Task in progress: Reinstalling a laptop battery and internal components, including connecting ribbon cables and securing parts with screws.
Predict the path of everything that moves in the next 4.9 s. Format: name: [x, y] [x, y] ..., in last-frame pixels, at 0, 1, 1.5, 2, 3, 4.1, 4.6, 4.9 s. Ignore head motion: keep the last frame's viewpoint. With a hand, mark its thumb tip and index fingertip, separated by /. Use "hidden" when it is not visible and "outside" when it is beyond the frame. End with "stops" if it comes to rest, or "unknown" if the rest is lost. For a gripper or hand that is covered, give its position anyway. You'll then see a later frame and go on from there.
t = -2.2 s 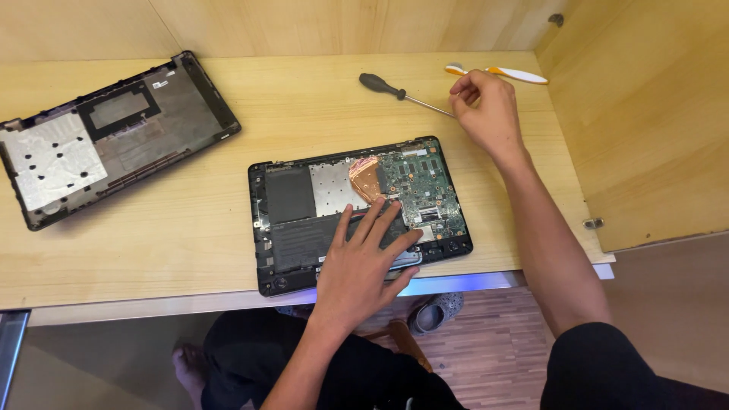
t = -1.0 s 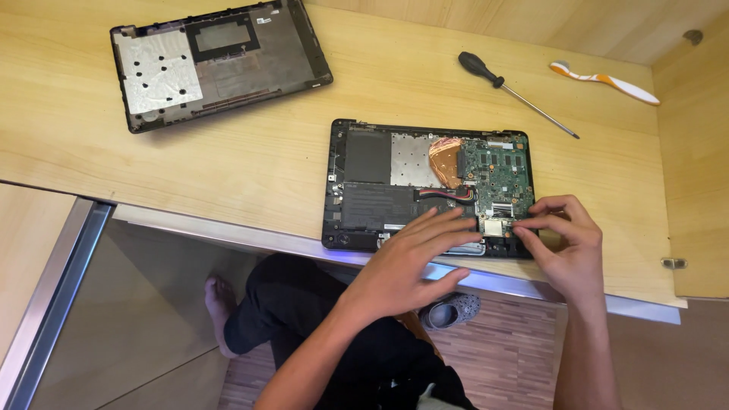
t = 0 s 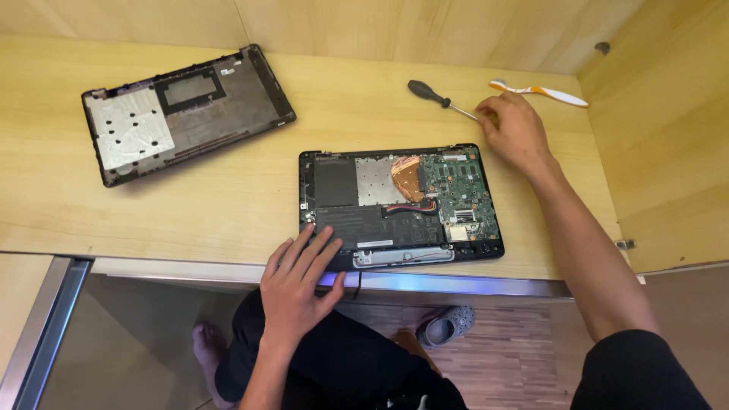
orange and white toothbrush: [538, 90] [456, 164] [436, 168] [434, 143] [517, 167] [540, 232] [529, 243] [506, 222]
left hand: [344, 266]/[341, 240] [381, 238]/[364, 211] [383, 237]/[364, 211] [381, 234]/[364, 208] [376, 228]/[365, 207] stops
right hand: [484, 117]/[479, 112] [470, 168]/[473, 170] [444, 169]/[448, 173] [443, 145]/[441, 143] [533, 171]/[525, 168] [553, 238]/[546, 228] [540, 247]/[537, 234] [514, 225]/[514, 223]

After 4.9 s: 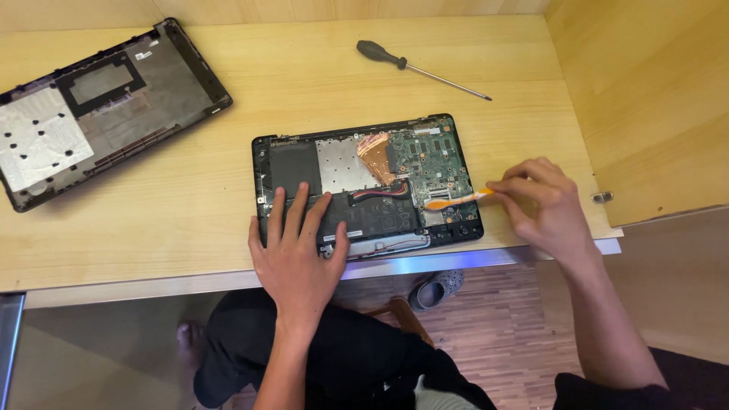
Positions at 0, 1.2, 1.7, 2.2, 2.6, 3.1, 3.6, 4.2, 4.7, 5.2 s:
orange and white toothbrush: [484, 192] [441, 177] [436, 178] [441, 176] [444, 176] [447, 169] [460, 148] [445, 134] [444, 118] [480, 104]
left hand: [341, 223]/[330, 198] [297, 160]/[298, 139] [295, 160]/[298, 143] [291, 157]/[296, 142] [287, 155]/[296, 141] [287, 158]/[292, 146] stops
right hand: [493, 195]/[493, 193] [441, 170]/[445, 171] [437, 172]/[443, 176] [443, 173]/[449, 173] [444, 168]/[450, 172] [449, 165]/[452, 166] [465, 146]/[466, 148] [452, 133]/[457, 133] [455, 117]/[457, 115] [491, 100]/[485, 98]

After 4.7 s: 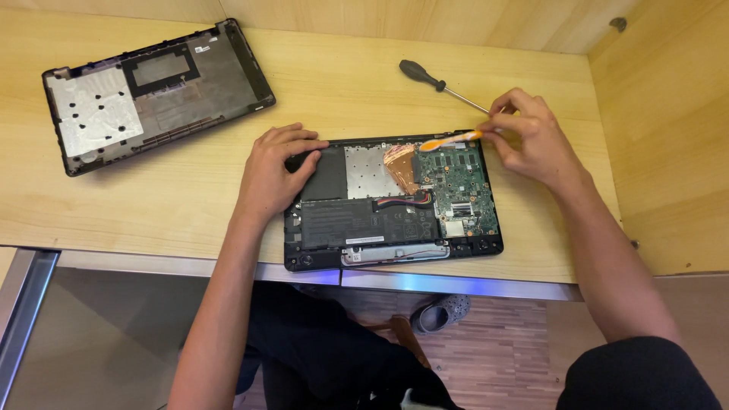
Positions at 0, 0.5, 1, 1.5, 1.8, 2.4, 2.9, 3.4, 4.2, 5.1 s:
orange and white toothbrush: [474, 136] [511, 127] [464, 117] [332, 140] [318, 133] [313, 127] [321, 112] [311, 137] [306, 151] [298, 181]
left hand: [319, 154]/[327, 147] [318, 153]/[327, 144] [276, 146]/[299, 125] [283, 150]/[298, 132] [281, 149]/[291, 128] [282, 152]/[284, 123] [283, 153]/[283, 125] [270, 151]/[282, 124] [297, 154]/[301, 130] [295, 151]/[299, 134]
right hand: [485, 137]/[487, 135] [522, 125]/[516, 122] [474, 120]/[469, 114] [345, 135]/[337, 143] [327, 125]/[320, 131] [322, 119]/[312, 128] [330, 106]/[318, 112] [315, 134]/[309, 142] [313, 144]/[304, 152] [305, 174]/[295, 187]

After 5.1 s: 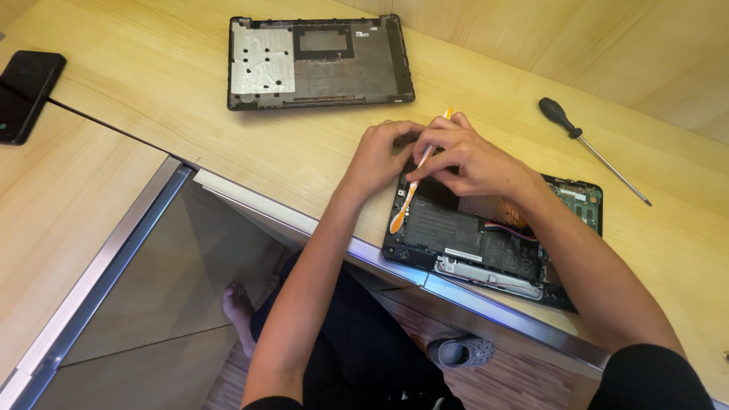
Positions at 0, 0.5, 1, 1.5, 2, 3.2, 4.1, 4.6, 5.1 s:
orange and white toothbrush: [418, 177] [424, 172] [425, 164] [431, 158] [423, 169] [419, 176] [642, 279] [624, 347] [624, 354]
left hand: [421, 148]/[431, 135] [419, 148]/[431, 136] [415, 144]/[432, 126] [413, 143]/[431, 122] [419, 144]/[433, 130] [417, 150]/[432, 136] [411, 152]/[444, 157] [446, 170]/[446, 162] [446, 168]/[447, 162]
right hand: [426, 172]/[415, 181] [432, 168]/[423, 174] [431, 159]/[425, 164] [440, 155]/[432, 160] [430, 166]/[422, 172] [425, 169]/[417, 177] [672, 292]/[654, 277] [627, 362]/[637, 347] [628, 361]/[639, 355]

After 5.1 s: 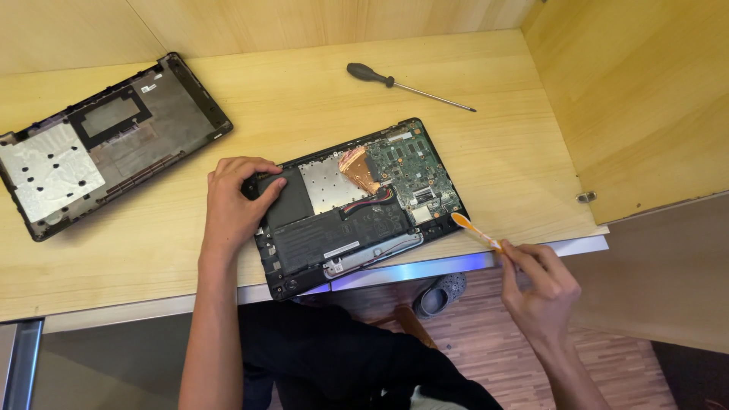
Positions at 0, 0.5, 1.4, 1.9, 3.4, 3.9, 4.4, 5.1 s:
orange and white toothbrush: [498, 246] [489, 249] [479, 241] [502, 241] [484, 220] [484, 220] [472, 224] [514, 224]
left hand: [283, 180]/[281, 175] [280, 179]/[280, 175] [274, 163]/[273, 161] [275, 173]/[277, 163] [309, 184]/[302, 158] [359, 184]/[350, 155] [361, 193]/[353, 152] [353, 191]/[353, 153]
right hand: [504, 250]/[506, 241] [493, 255]/[494, 241] [486, 238]/[482, 238] [498, 239]/[497, 233] [497, 221]/[495, 223] [498, 220]/[495, 222] [485, 223]/[484, 226] [526, 228]/[523, 227]

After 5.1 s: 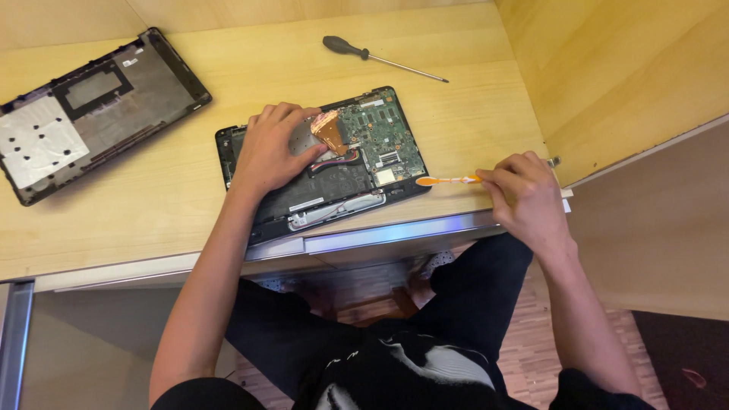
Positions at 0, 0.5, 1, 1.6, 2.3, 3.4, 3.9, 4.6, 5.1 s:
orange and white toothbrush: [473, 179] [458, 216] [452, 206] [435, 162] [419, 138] [419, 134] [425, 138] [420, 138] [458, 146]
left hand: [322, 150]/[321, 114] [317, 144]/[323, 129] [316, 147]/[322, 130] [317, 148]/[322, 140] [323, 144]/[317, 142] [319, 148]/[315, 140] [319, 148]/[320, 125] stops
right hand: [484, 183]/[481, 181] [464, 228]/[462, 223] [459, 216]/[457, 211] [439, 176]/[445, 180] [429, 150]/[432, 157] [428, 145]/[428, 148] [433, 148]/[434, 151] [430, 149]/[432, 151] [467, 154]/[465, 153]

